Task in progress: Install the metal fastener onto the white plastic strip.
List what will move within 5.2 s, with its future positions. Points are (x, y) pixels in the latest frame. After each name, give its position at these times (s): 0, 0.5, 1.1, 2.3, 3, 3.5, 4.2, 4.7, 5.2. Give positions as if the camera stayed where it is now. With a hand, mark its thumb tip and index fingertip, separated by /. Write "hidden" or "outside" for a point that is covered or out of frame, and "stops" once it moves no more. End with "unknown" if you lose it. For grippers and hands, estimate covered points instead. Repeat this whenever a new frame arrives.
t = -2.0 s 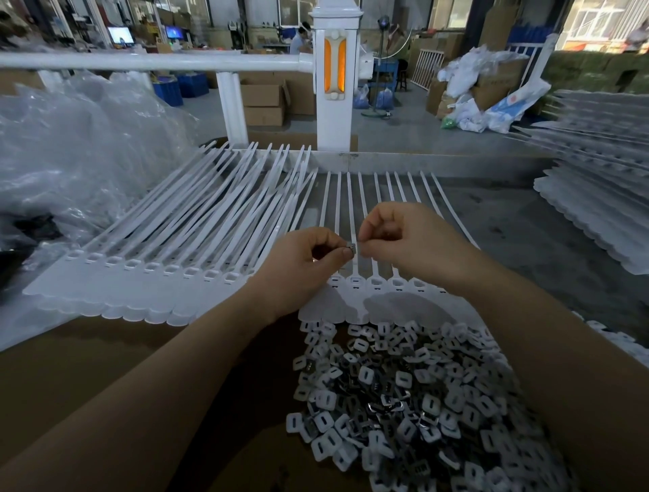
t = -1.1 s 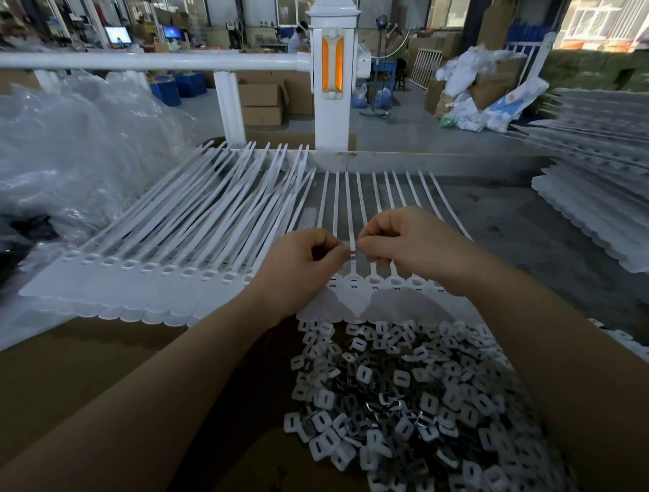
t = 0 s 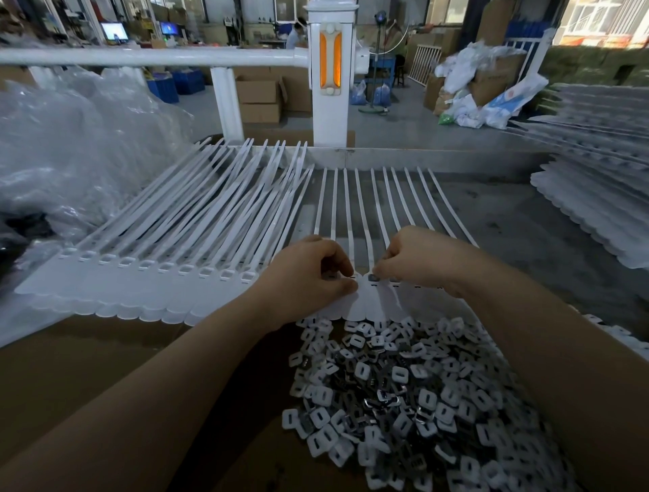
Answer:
white plastic strip sheet (row of joined ties): (391, 285) (391, 284) (384, 240) (392, 285) (392, 285) (396, 285) (372, 234) (366, 258) (365, 261)
small metal fastener: hidden hidden (354, 328) (371, 276) (372, 276) hidden hidden hidden hidden
left hand: (358, 283)/(353, 274) (354, 279)/(353, 272) (341, 266)/(350, 261) (350, 278)/(351, 272) (352, 277)/(353, 273) (350, 277)/(378, 270) (327, 272)/(352, 265) (313, 260)/(347, 268) (312, 262)/(348, 267)
right hand: (372, 271)/(384, 275) (371, 265)/(382, 271) (359, 328)/(340, 324) (367, 266)/(370, 276) (366, 271)/(369, 274) (386, 253)/(382, 267) (353, 298)/(349, 297) (354, 372)/(329, 344) (343, 380)/(331, 365)

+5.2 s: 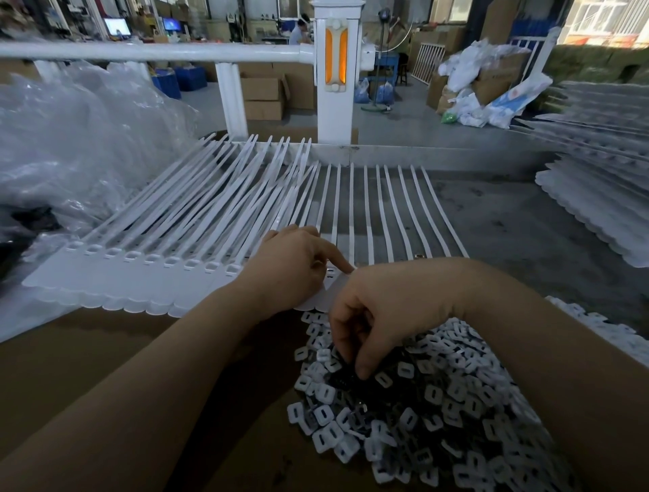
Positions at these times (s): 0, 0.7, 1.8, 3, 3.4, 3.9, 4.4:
white plastic strip sheet (row of joined ties): (372, 257) (368, 249) (379, 286) (379, 286) (379, 286) (378, 276) (378, 282)
small metal fastener: hidden (371, 317) (368, 288) (363, 260) (364, 260) (385, 264) (372, 275)
left hand: (318, 258)/(354, 263) (331, 264)/(355, 262) (370, 293)/(370, 285) (357, 267)/(361, 268) (361, 259)/(363, 264) (358, 275)/(356, 266) (359, 282)/(356, 272)
right hand: (350, 375)/(338, 360) (371, 321)/(364, 315) (370, 283)/(366, 277) (365, 259)/(370, 268) (364, 258)/(370, 268) (385, 261)/(400, 270) (373, 267)/(382, 277)

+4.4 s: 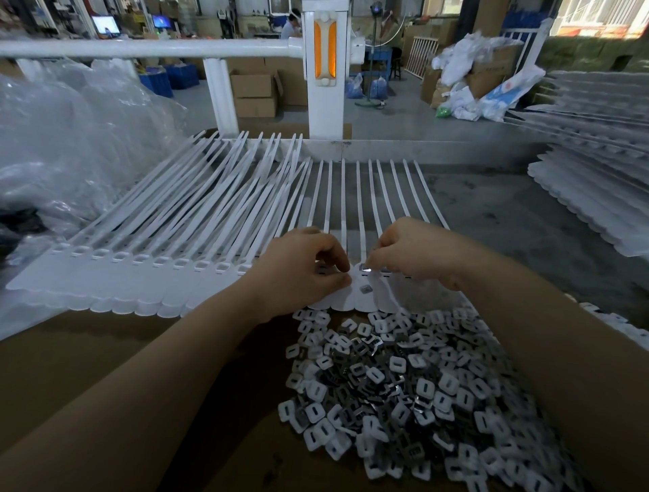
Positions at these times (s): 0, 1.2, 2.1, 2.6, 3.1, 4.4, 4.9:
white plastic strip sheet (row of joined ties): (369, 276) (365, 239) (368, 270) (369, 272) (368, 272) (369, 266) (368, 266)
small metal fastener: (366, 289) (366, 289) (366, 289) (366, 289) (366, 289) (365, 289) (367, 303)
left hand: (352, 277)/(349, 267) (335, 261)/(351, 250) (337, 262)/(351, 257) (339, 266)/(352, 262) (340, 267)/(353, 263) (364, 293)/(370, 280) (369, 305)/(377, 294)
right hand: (366, 262)/(375, 272) (342, 342)/(325, 332) (372, 255)/(370, 253) (364, 258)/(355, 257) (360, 263)/(360, 262) (370, 234)/(378, 250) (370, 237)/(378, 250)

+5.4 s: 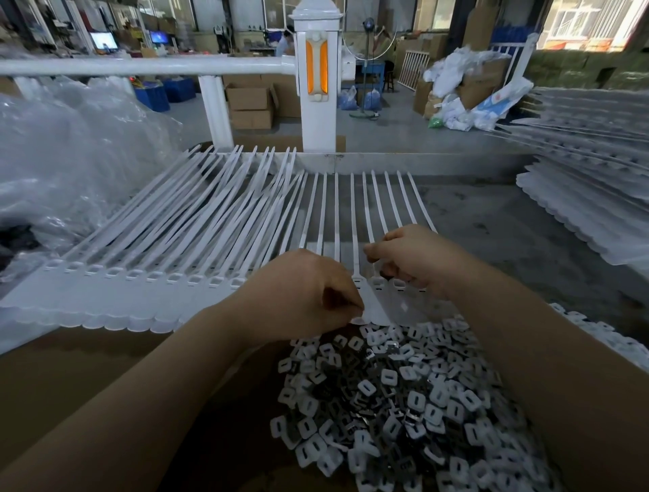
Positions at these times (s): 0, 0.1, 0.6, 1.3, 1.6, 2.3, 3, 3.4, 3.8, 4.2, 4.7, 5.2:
white plastic strip sheet (row of joined ties): (360, 278) (359, 280) (359, 280) (359, 280) (359, 280) (355, 280) (355, 281) (356, 260) (356, 281) (356, 281) (358, 278) (361, 273)
small metal fastener: (358, 320) (358, 289) (346, 257) (345, 257) (354, 264) (373, 280) (373, 279) hidden hidden hidden hidden hidden
small metal fastener: hidden hidden hidden hidden hidden hidden hidden (382, 337) (363, 266) (355, 261) (372, 266) (374, 278)
left hand: (357, 310)/(366, 308) (353, 291)/(359, 287) (343, 265)/(348, 252) (344, 259)/(338, 236) (358, 294)/(349, 271) (355, 293)/(346, 271) (356, 296)/(351, 269) (382, 338)/(388, 326) (358, 272)/(359, 266) (355, 264)/(351, 254) (362, 292)/(360, 278) (364, 296)/(362, 283)
right hand: (363, 249)/(370, 263) (364, 248)/(367, 260) (347, 256)/(348, 262) (345, 256)/(348, 261) (375, 269)/(385, 270) (373, 281)/(383, 282) (374, 275)/(379, 276) (371, 269)/(379, 275) (358, 251)/(360, 261) (353, 259)/(351, 263) (371, 264)/(377, 269) (370, 272)/(381, 276)

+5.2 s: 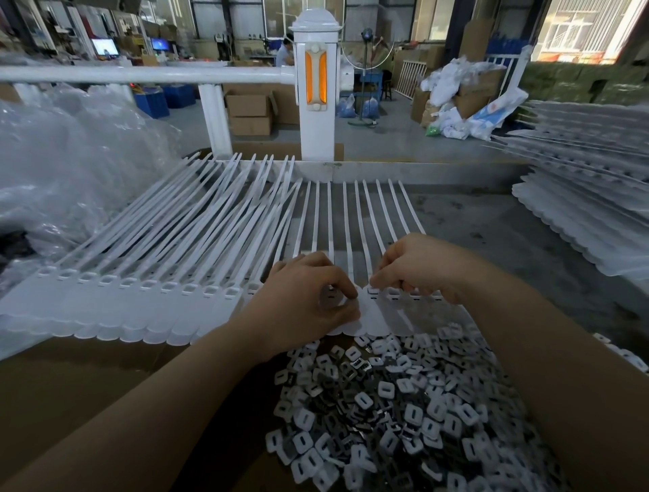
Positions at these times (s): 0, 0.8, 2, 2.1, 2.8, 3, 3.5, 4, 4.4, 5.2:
small metal fastener: hidden hidden hidden hidden hidden hidden (375, 369) (360, 286) (350, 278) (352, 277)
left hand: (362, 307)/(359, 294) (360, 305)/(359, 281) (366, 305)/(381, 282) (365, 302)/(381, 280) (363, 307)/(383, 287) (370, 347)/(379, 326) (371, 367)/(376, 356) (363, 290)/(362, 281) (345, 271)/(347, 271) (349, 270)/(353, 277)
right hand: (368, 283)/(379, 287) (370, 287)/(378, 286) (375, 276)/(377, 280) (376, 275)/(378, 281) (375, 276)/(378, 281) (374, 274)/(376, 281) (377, 274)/(378, 281) (361, 261)/(360, 264) (351, 283)/(350, 278) (354, 271)/(351, 276)

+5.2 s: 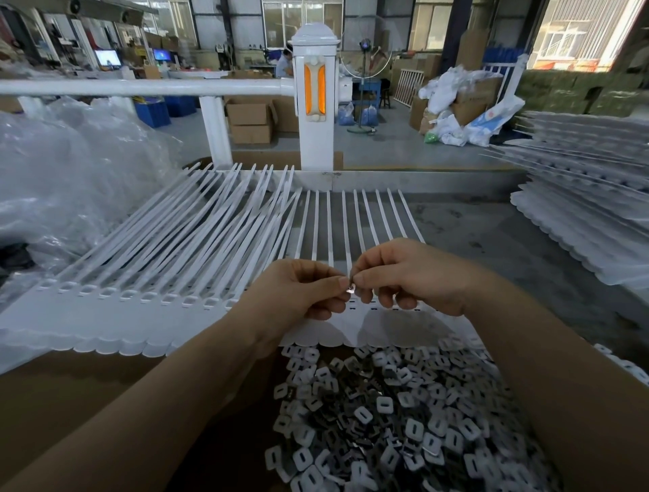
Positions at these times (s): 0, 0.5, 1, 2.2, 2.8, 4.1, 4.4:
white plastic strip sheet (row of joined ties): (354, 305) (354, 305) (354, 305) (356, 301) (357, 302) (353, 269) (357, 311)
left hand: (348, 281)/(352, 287) (351, 280)/(354, 287) (348, 278)/(351, 290) (401, 293)/(383, 292) (396, 295)/(379, 291) (441, 320)/(448, 320) (399, 281)/(412, 280)
right hand: (353, 281)/(350, 286) (351, 277)/(352, 284) (353, 277)/(357, 286) (390, 247)/(386, 260) (390, 249)/(386, 260) (395, 246)/(397, 249) (398, 245)/(397, 250)

